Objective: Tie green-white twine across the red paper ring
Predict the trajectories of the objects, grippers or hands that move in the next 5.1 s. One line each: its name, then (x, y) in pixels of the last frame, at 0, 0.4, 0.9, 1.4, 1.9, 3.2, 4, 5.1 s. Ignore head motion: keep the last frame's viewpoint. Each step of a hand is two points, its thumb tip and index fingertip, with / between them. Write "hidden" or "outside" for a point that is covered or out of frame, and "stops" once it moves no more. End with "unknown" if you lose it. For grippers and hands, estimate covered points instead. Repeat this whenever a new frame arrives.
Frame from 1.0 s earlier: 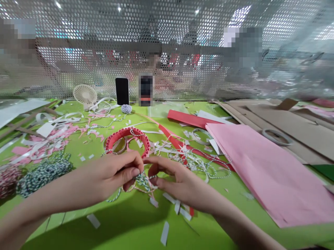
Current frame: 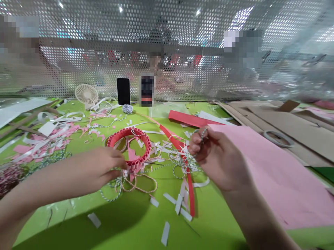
green-white twine strand: (183, 160) (177, 162) (154, 179) (152, 180) (170, 165) (156, 166) (169, 161) (160, 165)
left hand: (130, 171)/(134, 170) (153, 173)/(154, 189) (153, 175)/(139, 192) (154, 175)/(140, 192) (153, 171)/(142, 188) (151, 170)/(143, 188) (147, 165)/(139, 183) (151, 171)/(142, 187)
right hand: (206, 129)/(207, 137) (200, 135)/(202, 144) (159, 170)/(155, 181) (156, 177)/(152, 179) (180, 149)/(171, 142) (163, 160)/(161, 165) (183, 152)/(173, 151) (169, 162)/(156, 157)

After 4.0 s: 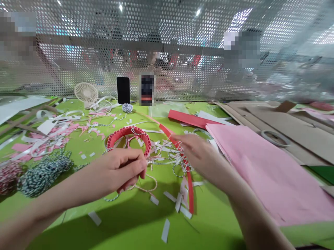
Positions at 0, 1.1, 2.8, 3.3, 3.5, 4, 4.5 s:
green-white twine strand: (170, 158) (160, 162) (180, 159) (165, 171) (163, 165) (164, 160) (170, 153)
right hand: (183, 150)/(172, 150) (169, 160)/(157, 155) (181, 152)/(180, 156) (166, 168)/(166, 173) (168, 163)/(170, 168) (176, 156)/(178, 162) (178, 147)/(177, 152)

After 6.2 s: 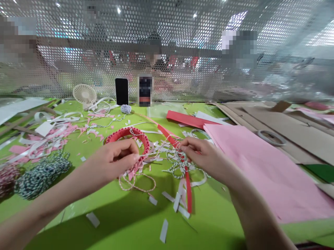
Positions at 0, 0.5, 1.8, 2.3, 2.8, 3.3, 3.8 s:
green-white twine strand: (175, 158) (176, 166) (181, 160) (183, 160) (184, 157) (175, 164) (171, 163)
left hand: (142, 156)/(134, 167) (148, 166)/(140, 177) (141, 152)/(134, 162) (141, 150)/(132, 160) (157, 176)/(144, 186) (147, 165)/(139, 177) (123, 135)/(118, 136)
right hand: (180, 149)/(181, 156) (173, 150)/(175, 159) (204, 134)/(196, 130) (225, 121)/(224, 131) (159, 176)/(156, 184) (179, 147)/(178, 130) (171, 145)/(163, 150)

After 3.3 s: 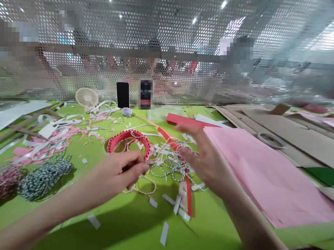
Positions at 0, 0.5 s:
left hand: (148, 166)/(140, 179) (125, 137)/(120, 139)
right hand: (179, 150)/(178, 133) (171, 147)/(163, 152)

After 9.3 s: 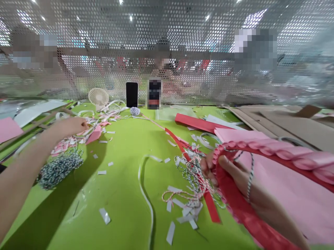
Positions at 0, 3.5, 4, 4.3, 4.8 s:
red paper ring: hidden hidden hidden (173, 181) (155, 170)
green-white twine strand: hidden hidden hidden (222, 169) (230, 174)
long white paper strip: (144, 191) (144, 191) (144, 191) (119, 153) (92, 145)

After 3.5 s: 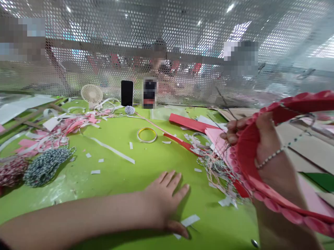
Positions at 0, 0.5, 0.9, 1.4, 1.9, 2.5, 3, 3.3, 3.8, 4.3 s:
red paper ring: hidden hidden (168, 179) (151, 168) (126, 121) (119, 124) (115, 127) (125, 129) (140, 122) (140, 125)
green-white twine strand: hidden hidden (213, 166) (220, 170) (221, 167) (177, 173) (180, 175) (194, 168) (191, 172) (190, 172)
long white paper strip: (114, 150) (114, 150) (112, 152) (87, 143) stops
left hand: (199, 238)/(193, 184) (172, 172)/(172, 157) (114, 152)/(111, 141) (140, 146)/(144, 139) (108, 123)/(101, 101) (100, 115)/(101, 110) (102, 113)/(105, 104) (110, 109)/(114, 102) (117, 111)/(119, 111) (117, 112)/(120, 109)

